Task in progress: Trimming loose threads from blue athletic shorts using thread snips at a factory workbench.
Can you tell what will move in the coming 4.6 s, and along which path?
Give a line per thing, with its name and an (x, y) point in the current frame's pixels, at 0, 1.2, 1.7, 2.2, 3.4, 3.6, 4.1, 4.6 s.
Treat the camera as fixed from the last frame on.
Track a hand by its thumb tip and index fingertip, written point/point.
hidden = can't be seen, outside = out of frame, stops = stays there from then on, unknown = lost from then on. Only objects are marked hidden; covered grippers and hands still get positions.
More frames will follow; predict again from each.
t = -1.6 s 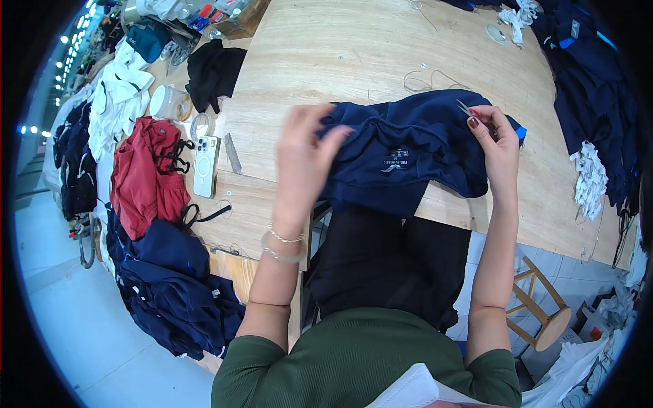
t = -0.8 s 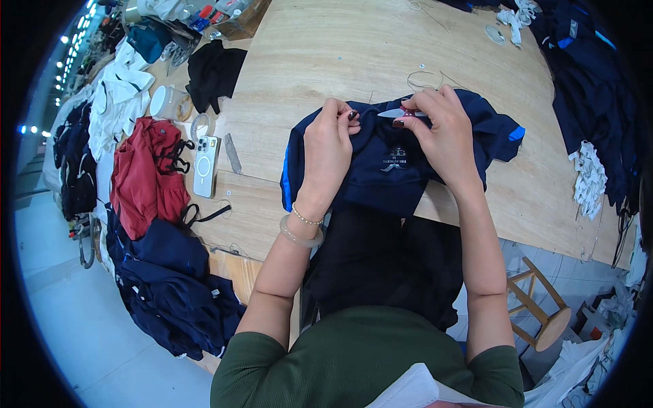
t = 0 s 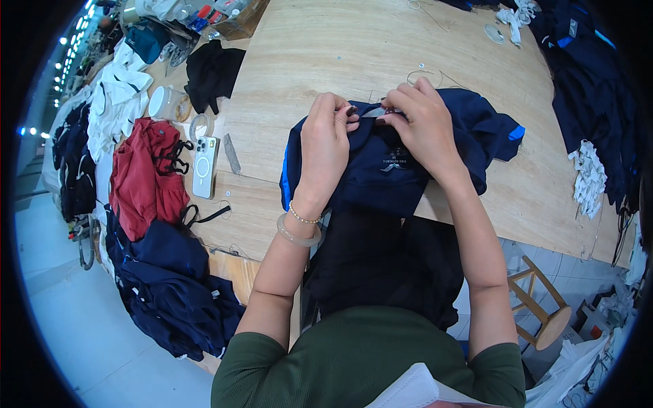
navy blue athletic shorts: (391, 153) (394, 150) (394, 150) (396, 150) (375, 159) stops
red-handled thread snips: (383, 111) (415, 109) (391, 109) (409, 104) (386, 140) (381, 141) (375, 146) (352, 150)
left hand: (344, 106)/(346, 110) (365, 104)/(365, 100) (363, 101)/(366, 99) (302, 96)/(306, 90) (274, 145)/(277, 142) (283, 148)/(284, 142) (313, 160)/(310, 149) (298, 152)/(298, 153)
right hand: (386, 118)/(392, 106) (415, 115)/(421, 102) (391, 113)/(398, 109) (410, 109)/(415, 100) (383, 149)/(389, 142) (380, 150)/(386, 145) (374, 156)/(379, 149) (352, 157)/(358, 157)

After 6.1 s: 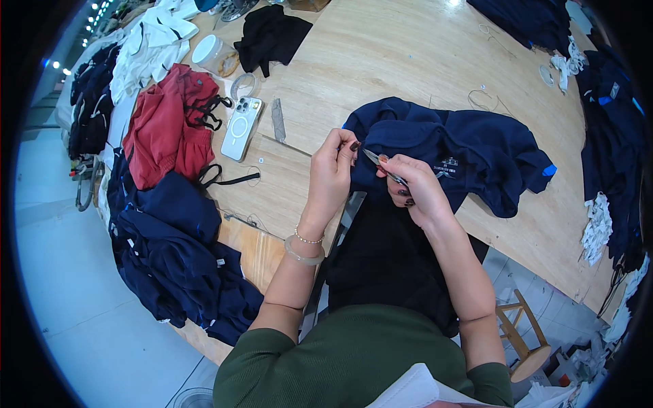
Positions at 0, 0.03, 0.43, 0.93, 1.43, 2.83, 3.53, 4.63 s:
navy blue athletic shorts: (431, 153) (430, 153) (431, 153) (430, 154) hidden (463, 160) stops
red-handled thread snips: (382, 163) (381, 163) (381, 162) (382, 164) (385, 165) (552, 177) (526, 174) (539, 183)
right hand: (383, 158)/(383, 173) (384, 158)/(383, 173) (384, 157)/(382, 172) (388, 159)/(387, 176) (388, 160)/(388, 177) (543, 174)/(536, 171) (521, 169)/(516, 169) (541, 189)/(546, 182)

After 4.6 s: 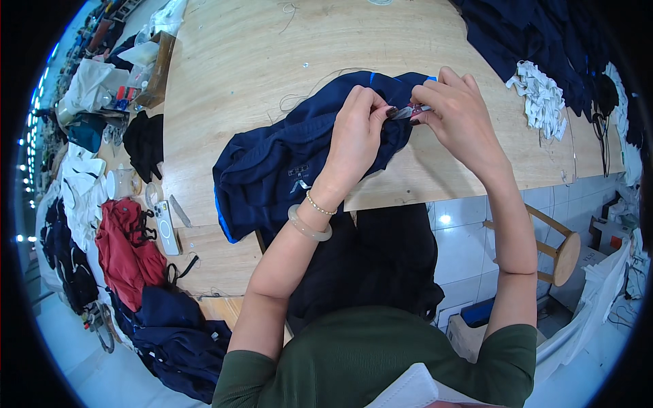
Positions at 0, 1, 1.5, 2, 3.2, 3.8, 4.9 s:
navy blue athletic shorts: (311, 148) (314, 147) (317, 148) (319, 148) (314, 150) (311, 150) (334, 140)
red-handled thread snips: (413, 111) (445, 129) (442, 132) (425, 136) (436, 109) (396, 127) (379, 147)
left hand: (382, 108)/(378, 110) (380, 149)/(380, 148) (406, 165)/(396, 158) (381, 135)/(386, 135) (357, 173)/(350, 171) (355, 136)/(353, 137) (355, 159)/(360, 155)
right hand: (421, 114)/(420, 104) (446, 134)/(452, 120) (446, 141)/(452, 126) (432, 142)/(435, 132) (432, 115)/(434, 104) (398, 130)/(399, 132) (381, 148)/(382, 156)

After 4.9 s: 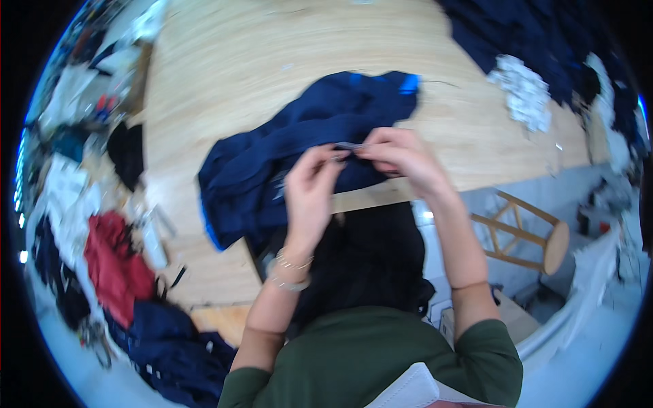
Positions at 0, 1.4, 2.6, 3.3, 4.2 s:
navy blue athletic shorts: (311, 145) (291, 156) (286, 154) (287, 155) (276, 161)
red-handled thread snips: (357, 149) (358, 119) (372, 123) (340, 136) (344, 133)
left hand: (333, 162)/(338, 158) (327, 144)/(324, 118) (306, 124)/(306, 121) (302, 121)/(304, 117) (292, 114)/(298, 108)
right hand: (359, 149)/(360, 158) (369, 118)/(355, 119) (376, 132)/(379, 131) (339, 142)/(352, 140) (347, 139)/(358, 133)

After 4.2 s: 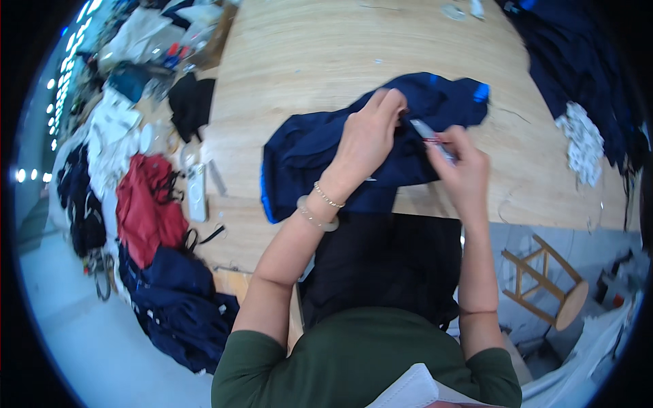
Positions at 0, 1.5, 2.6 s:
red-handled thread snips: (433, 139) (518, 146) (505, 138)
left hand: (389, 106)/(396, 102) (248, 135)/(260, 127) (271, 131)/(271, 127)
right hand: (434, 146)/(445, 143) (518, 128)/(518, 122) (493, 128)/(487, 125)

